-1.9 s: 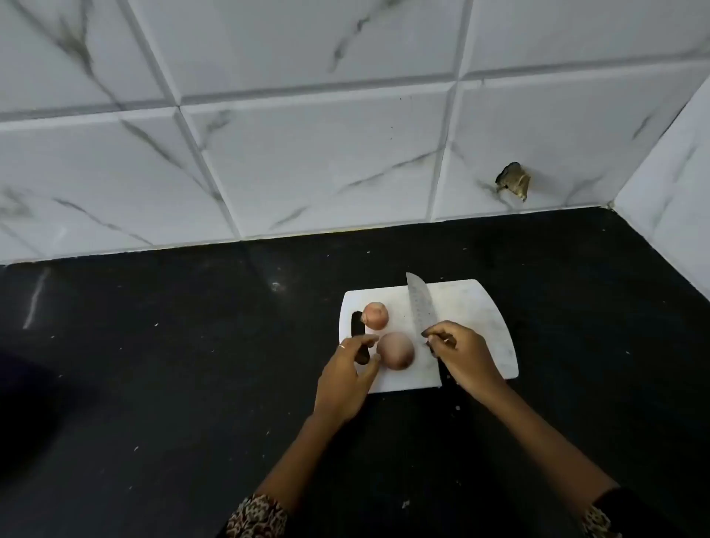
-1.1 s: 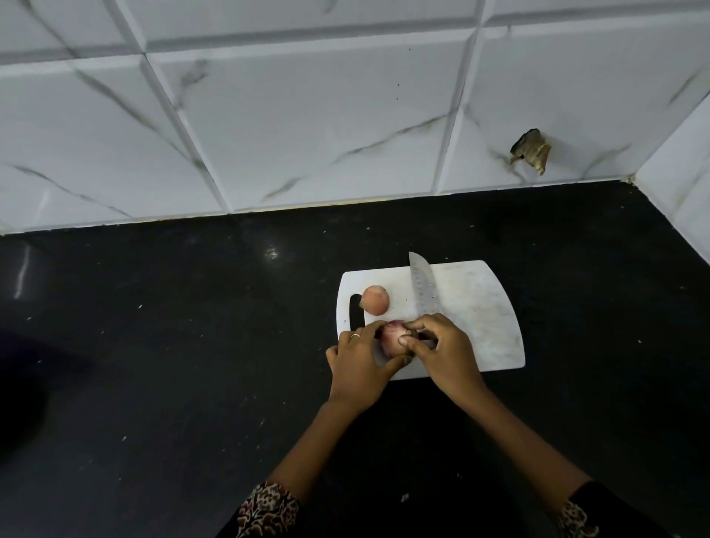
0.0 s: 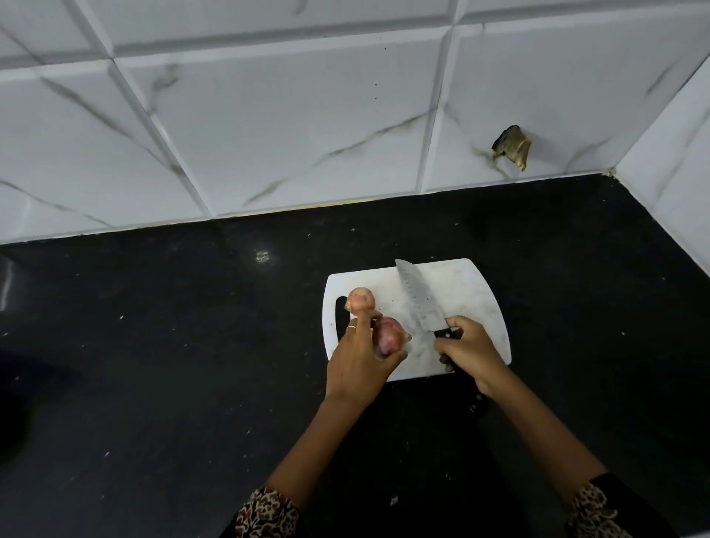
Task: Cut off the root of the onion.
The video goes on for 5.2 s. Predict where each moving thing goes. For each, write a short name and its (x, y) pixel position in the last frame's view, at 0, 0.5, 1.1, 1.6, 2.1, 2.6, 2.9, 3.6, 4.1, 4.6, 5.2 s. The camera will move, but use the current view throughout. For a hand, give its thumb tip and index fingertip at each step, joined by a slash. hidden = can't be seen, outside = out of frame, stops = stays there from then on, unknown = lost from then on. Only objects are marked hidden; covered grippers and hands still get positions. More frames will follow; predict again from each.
large red onion: (388, 335) (391, 331) (401, 324) (401, 324) (398, 324) (399, 322) (400, 323) (404, 325) (402, 328) (407, 349) (409, 347)
black-handled kitchen knife: (436, 325) (451, 345) (444, 361) (438, 358) (432, 355) (426, 339) (427, 340) (428, 342) (422, 338) (431, 354) (432, 352)
left hand: (411, 350)/(381, 312) (409, 336)/(381, 305) (415, 330)/(396, 308) (411, 329)/(394, 308) (406, 327)/(391, 309) (410, 327)/(390, 307) (413, 325)/(391, 305) (417, 328)/(390, 305) (419, 331)/(393, 308) (421, 365)/(396, 322) (419, 366)/(410, 328)
right hand: (436, 345)/(434, 331) (443, 342)/(443, 339) (437, 354)/(443, 309) (434, 355)/(439, 303) (431, 355)/(434, 299) (432, 359)/(431, 301) (433, 369)/(433, 308) (435, 377)/(436, 317) (428, 370)/(429, 313) (432, 364)/(437, 311) (438, 363)/(439, 308)

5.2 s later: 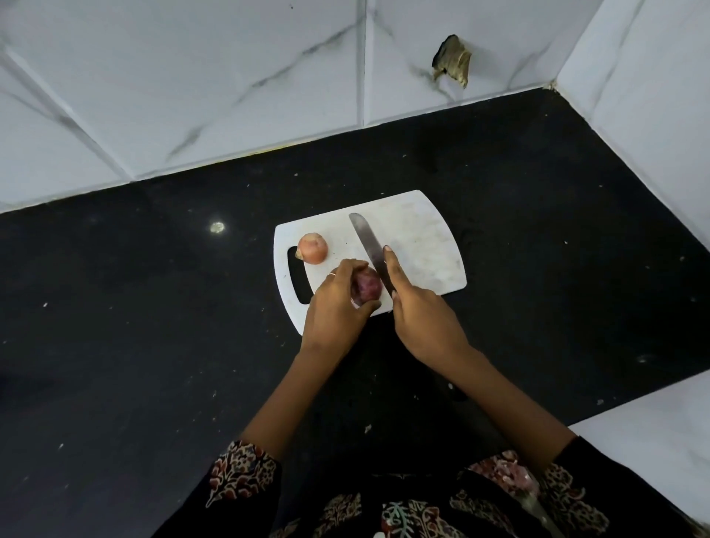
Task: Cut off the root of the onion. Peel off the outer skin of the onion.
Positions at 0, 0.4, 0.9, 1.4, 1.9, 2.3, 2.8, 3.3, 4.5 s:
large red onion: (365, 285) (368, 287) (364, 287) (361, 278) (359, 276) (352, 276) (343, 280) (341, 286) (346, 280)
black-handled kitchen knife: (389, 286) (387, 282) (390, 283) (378, 269) (382, 276) (379, 275) (415, 269) (411, 273) (404, 262)
left hand: (378, 301)/(365, 266) (374, 305)/(368, 265) (371, 303)/(362, 266) (369, 295)/(358, 258) (369, 289)/(356, 255) (366, 293)/(345, 257) (363, 297)/(338, 262) (361, 301)/(332, 263) (366, 289)/(337, 256)
right hand: (395, 295)/(390, 240) (395, 299)/(380, 239) (399, 304)/(382, 246) (384, 284)/(373, 228) (391, 294)/(378, 238) (385, 292)/(376, 239) (414, 262)/(411, 250) (409, 261)/(424, 277) (385, 247)/(383, 244)

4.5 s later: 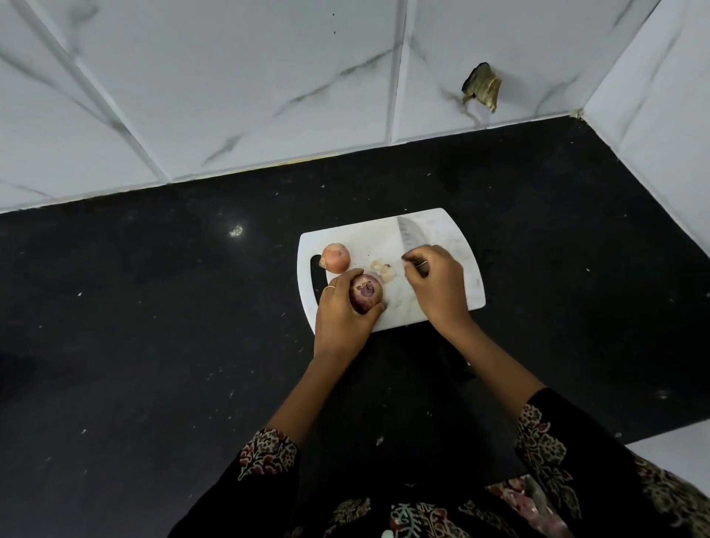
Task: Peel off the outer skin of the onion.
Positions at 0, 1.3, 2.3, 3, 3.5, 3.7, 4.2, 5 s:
large red onion: (366, 292) (374, 297) (383, 294) (385, 295) (388, 294) (388, 294) (388, 293) (384, 289)
black-handled kitchen knife: (425, 277) (435, 291) (416, 303) stops
left hand: (386, 302)/(360, 267) (391, 310)/(367, 268) (394, 303)/(382, 268) (396, 310)/(383, 272) (399, 307)/(385, 270) (399, 308)/(385, 270) (397, 304)/(386, 270) (392, 312)/(388, 265)
right hand: (407, 262)/(405, 258) (427, 300)/(446, 282) (412, 297)/(412, 253) (415, 305)/(410, 255) (425, 319)/(413, 261) (425, 321)/(413, 263) (426, 325)/(414, 266) (423, 318)/(406, 266)

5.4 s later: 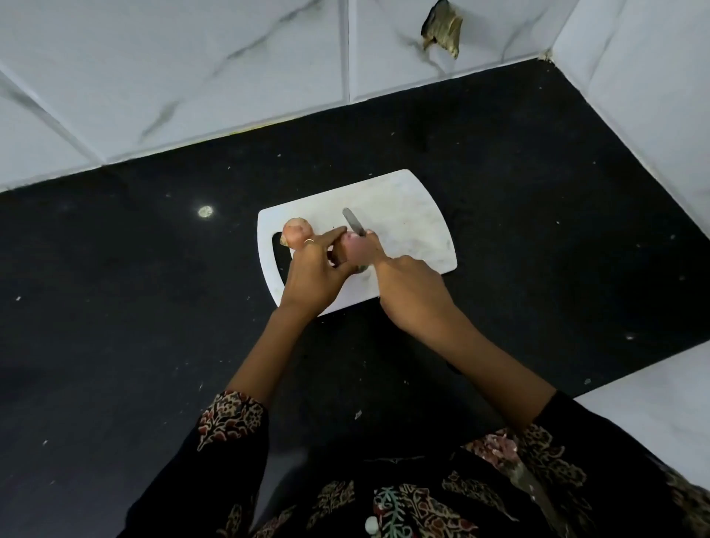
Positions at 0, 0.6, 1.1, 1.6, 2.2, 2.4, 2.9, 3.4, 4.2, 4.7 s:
large red onion: (353, 250) (348, 249) (349, 256) (338, 270) (333, 269) (335, 269) (343, 263) (344, 259) (336, 265) (330, 266)
black-handled kitchen knife: (373, 254) (377, 262) (383, 266) (414, 260) (425, 246) (426, 244) (368, 274) (360, 259) (400, 257) (438, 244)
left hand: (363, 264)/(351, 231) (354, 247)/(345, 232) (371, 267)/(346, 235) (349, 289)/(339, 244) (341, 291)/(330, 244) (348, 288)/(336, 243) (360, 281)/(343, 239) (363, 268)/(345, 238) (350, 283)/(333, 243) (344, 286)/(326, 241)
right hand: (387, 276)/(376, 241) (395, 283)/(375, 226) (396, 289)/(378, 237) (413, 253)/(413, 212) (427, 232)/(437, 248) (429, 231)/(433, 242) (375, 270)/(370, 240) (376, 275)/(366, 232) (404, 251)/(404, 222) (443, 232)/(443, 241)

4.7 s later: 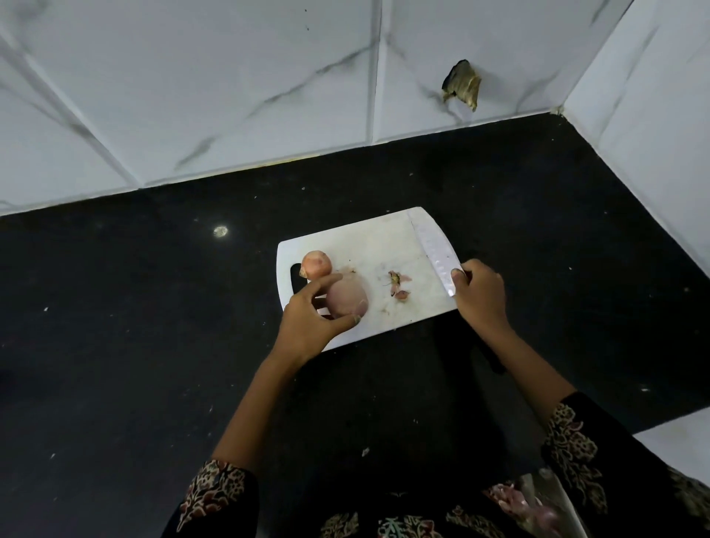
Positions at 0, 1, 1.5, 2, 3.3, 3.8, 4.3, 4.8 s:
large red onion: (346, 298) (325, 272) (350, 283) (379, 308) (370, 326) (368, 328) (370, 328) (363, 327)
black-handled kitchen knife: (454, 285) (457, 307) stops
onion root trimmings: (398, 286) (380, 346) (390, 368) (401, 392) stops
left hand: (359, 318)/(344, 274) (335, 294)/(323, 255) (358, 310)/(351, 261) (372, 342)/(387, 275) (366, 327)/(375, 299) (362, 334)/(373, 301) (365, 326)/(375, 300) (348, 317)/(368, 309)
right hand: (457, 271)/(456, 280) (384, 349)/(362, 356) (375, 373)/(373, 333) (378, 314)/(381, 289) (387, 330)/(392, 311) (387, 334)/(391, 310) (385, 337)/(389, 312) (395, 329)/(391, 314)

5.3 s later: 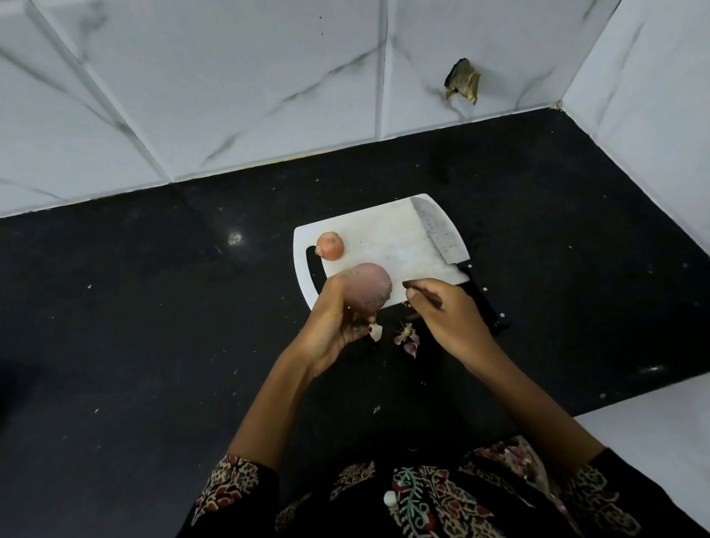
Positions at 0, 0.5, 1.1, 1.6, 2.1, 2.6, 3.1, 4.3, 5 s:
large red onion: (367, 287) (374, 291) (372, 293) (372, 296) (369, 298) (363, 302) (373, 300) (367, 289) (365, 297)
pink onion skin piece: hidden hidden hidden hidden (401, 283) (421, 285) (391, 335) stops
small onion skin piece: hidden hidden hidden hidden hidden hidden hidden (387, 281) (409, 313)
left hand: (354, 273)/(371, 284) (369, 278)/(381, 280) (366, 277)/(383, 280) (366, 276)/(385, 283) (358, 279)/(384, 283) (350, 288)/(377, 288) (380, 288)/(382, 278) (367, 277)/(376, 276) (344, 264)/(382, 275)
right hand: (408, 290)/(401, 284) (381, 295)/(383, 276) (385, 291)/(382, 274) (387, 290)/(391, 292) (418, 278)/(414, 283) (444, 285)/(443, 284) (383, 289)/(377, 275) (390, 280)/(395, 282) (430, 301)/(412, 296)

